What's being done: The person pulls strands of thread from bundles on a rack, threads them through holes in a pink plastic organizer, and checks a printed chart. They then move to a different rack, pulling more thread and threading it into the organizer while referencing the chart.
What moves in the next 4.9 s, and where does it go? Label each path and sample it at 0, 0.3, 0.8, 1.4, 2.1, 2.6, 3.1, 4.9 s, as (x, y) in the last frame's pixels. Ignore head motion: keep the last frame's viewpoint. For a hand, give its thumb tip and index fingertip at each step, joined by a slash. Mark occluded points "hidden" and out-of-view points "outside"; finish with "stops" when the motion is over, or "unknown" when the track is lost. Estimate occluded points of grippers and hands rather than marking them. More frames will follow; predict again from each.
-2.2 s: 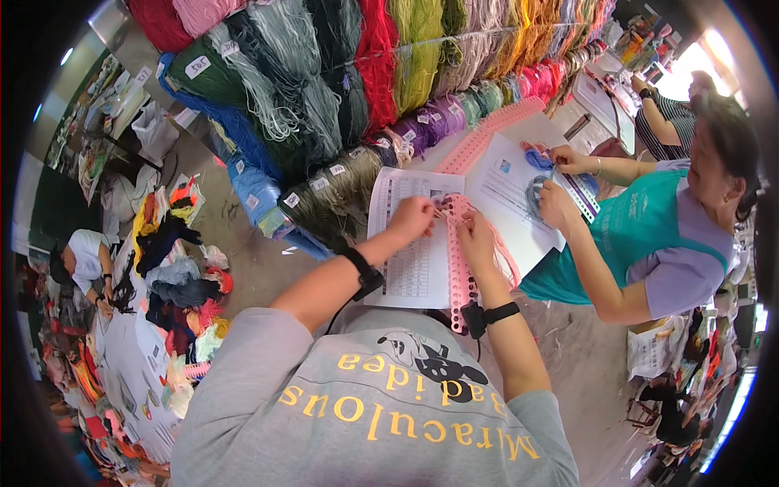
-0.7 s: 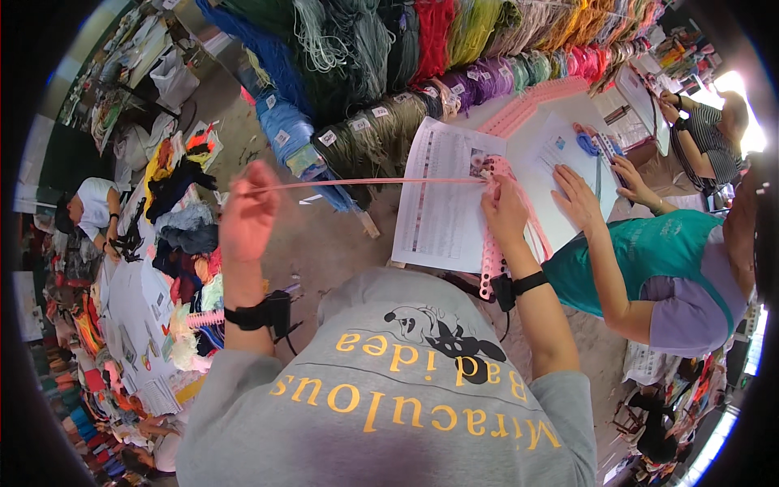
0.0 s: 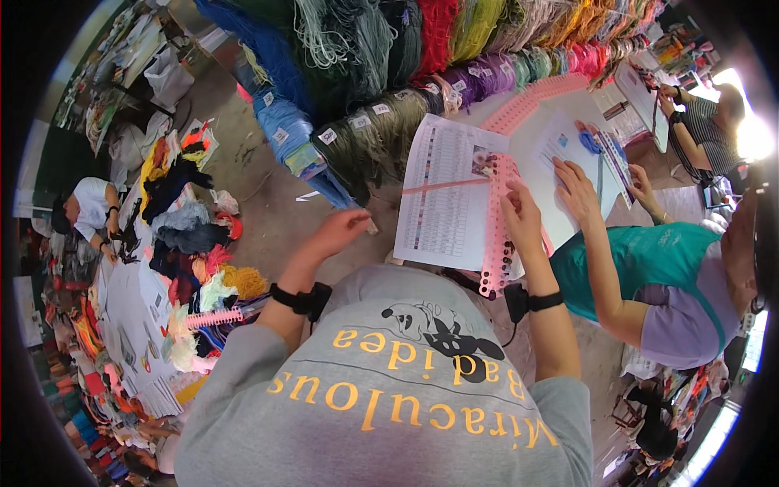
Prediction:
printed paper chart: (446, 195) (447, 195) (492, 253) (604, 405) (673, 301) (689, 235) (688, 173) (628, 110)
pink plastic thread organizer: (497, 226) (496, 223) (503, 278) (584, 436) (658, 383) (677, 250) (696, 191) (646, 114)
salmon pink thread strand: (436, 186) (441, 186) (509, 233) (600, 411) hidden hidden hidden hidden
left hand: (366, 225)/(366, 217) (403, 194)/(402, 186) (477, 255)/(484, 249) (596, 409)/(593, 402) (668, 293)/(667, 290) (673, 233)/(670, 231) (665, 177)/(659, 172) (613, 90)/(604, 87)
right hand: (502, 201)/(509, 184) (492, 247)/(509, 223) (498, 307)/(515, 273) (578, 450)/(585, 441) (665, 380)/(666, 381) (678, 272)/(679, 262) (692, 199)/(688, 187) (651, 140)/(653, 127)

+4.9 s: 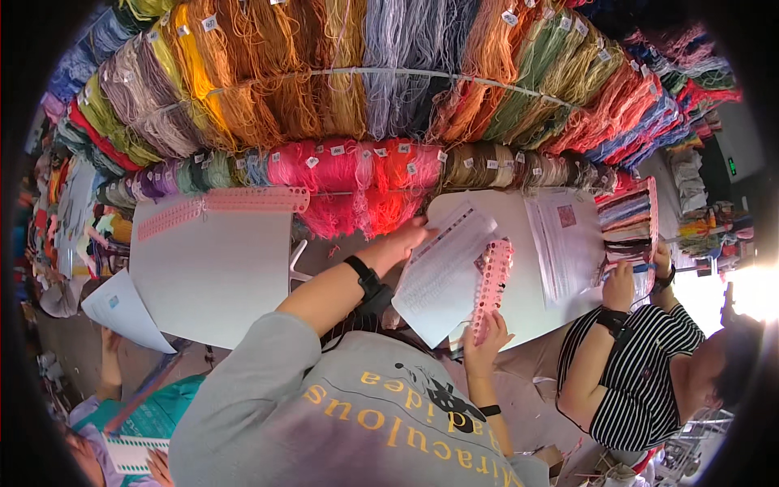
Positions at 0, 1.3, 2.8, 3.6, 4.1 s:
pink plastic thread organizer: (491, 290) (493, 271) (495, 292) stops
left hand: (439, 232)/(439, 222) (425, 236)/(419, 221) (384, 244)/(390, 240) (386, 215)/(393, 207) unknown
right hand: (469, 331)/(488, 315) (476, 291)/(488, 278) unknown

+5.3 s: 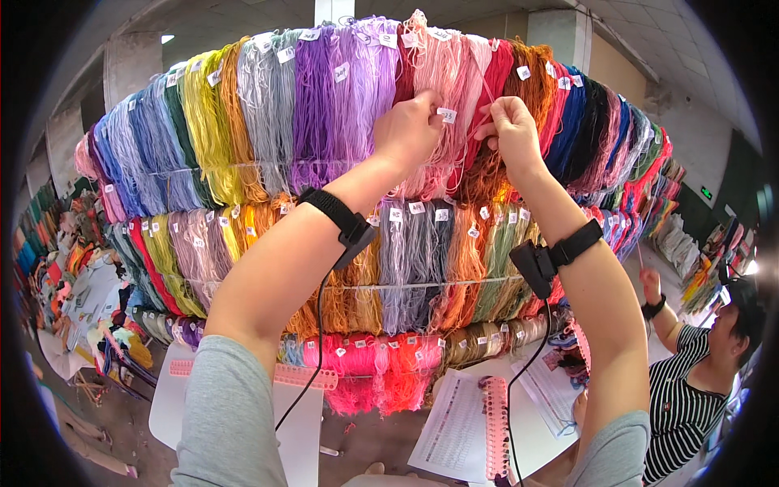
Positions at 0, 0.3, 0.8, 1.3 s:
left hand: (437, 118)/(433, 106) (435, 112)/(435, 98) (436, 120)/(435, 107) (428, 131)/(431, 116)
right hand: (494, 101)/(490, 107) (476, 106)/(475, 111) stops

